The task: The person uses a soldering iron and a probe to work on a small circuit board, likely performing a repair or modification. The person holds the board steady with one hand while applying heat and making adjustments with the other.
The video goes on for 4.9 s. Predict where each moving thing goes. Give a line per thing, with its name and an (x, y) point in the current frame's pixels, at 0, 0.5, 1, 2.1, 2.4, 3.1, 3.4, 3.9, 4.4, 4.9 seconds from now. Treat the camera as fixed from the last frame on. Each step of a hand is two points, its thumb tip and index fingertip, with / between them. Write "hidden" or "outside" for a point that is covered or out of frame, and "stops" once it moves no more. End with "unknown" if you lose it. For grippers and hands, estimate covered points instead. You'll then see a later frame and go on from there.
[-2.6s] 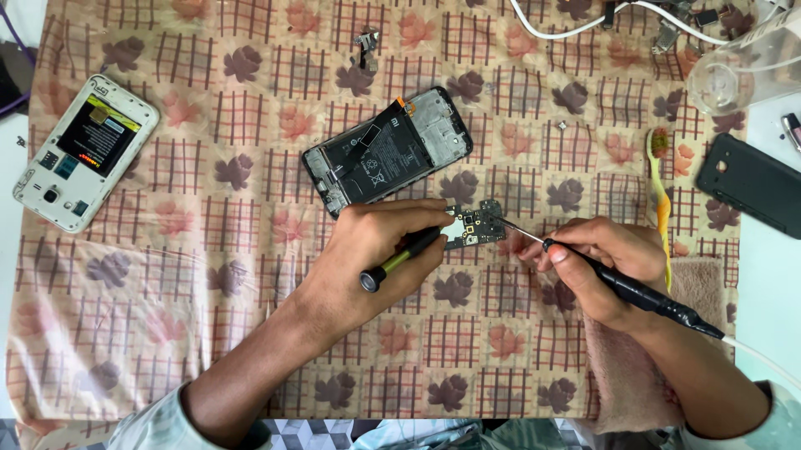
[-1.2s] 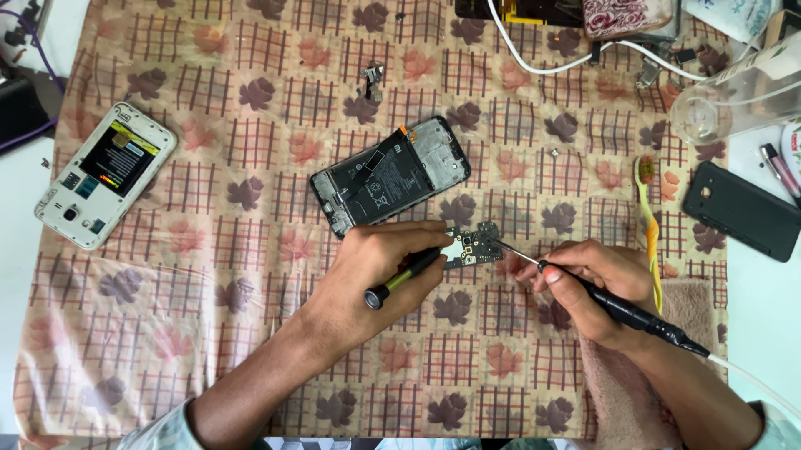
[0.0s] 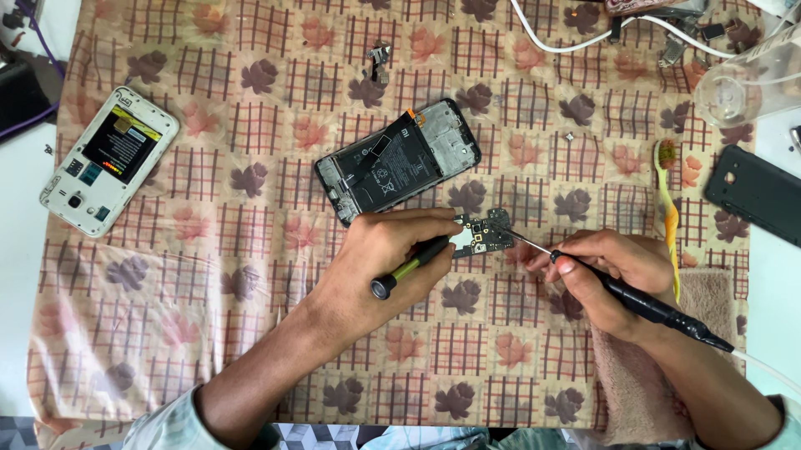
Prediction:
right hand: (563, 262)/(560, 254) (563, 260)/(562, 251) (563, 257)/(565, 248) (564, 258)/(563, 249) (568, 257)/(567, 248) (574, 254)/(571, 249) stops

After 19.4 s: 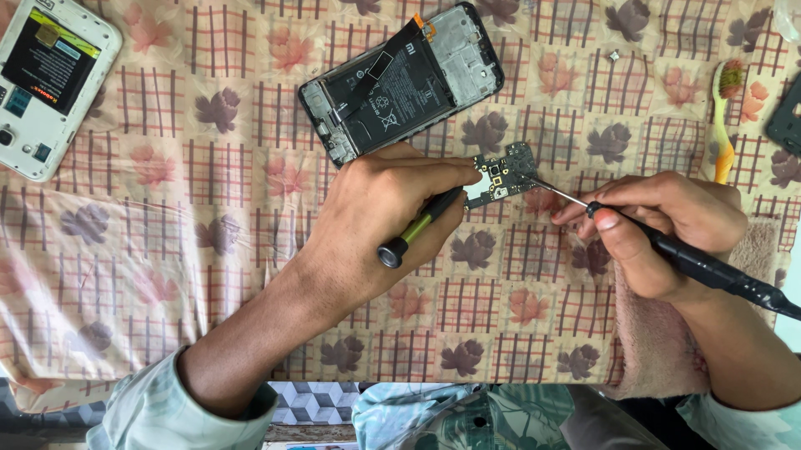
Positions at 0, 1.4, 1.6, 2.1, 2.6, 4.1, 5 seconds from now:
right hand: (604, 205)/(605, 196) (607, 206)/(607, 197) (607, 208)/(599, 196) (611, 213)/(600, 205) (614, 221)/(602, 223) (625, 204)/(612, 200) (623, 197)/(609, 198)

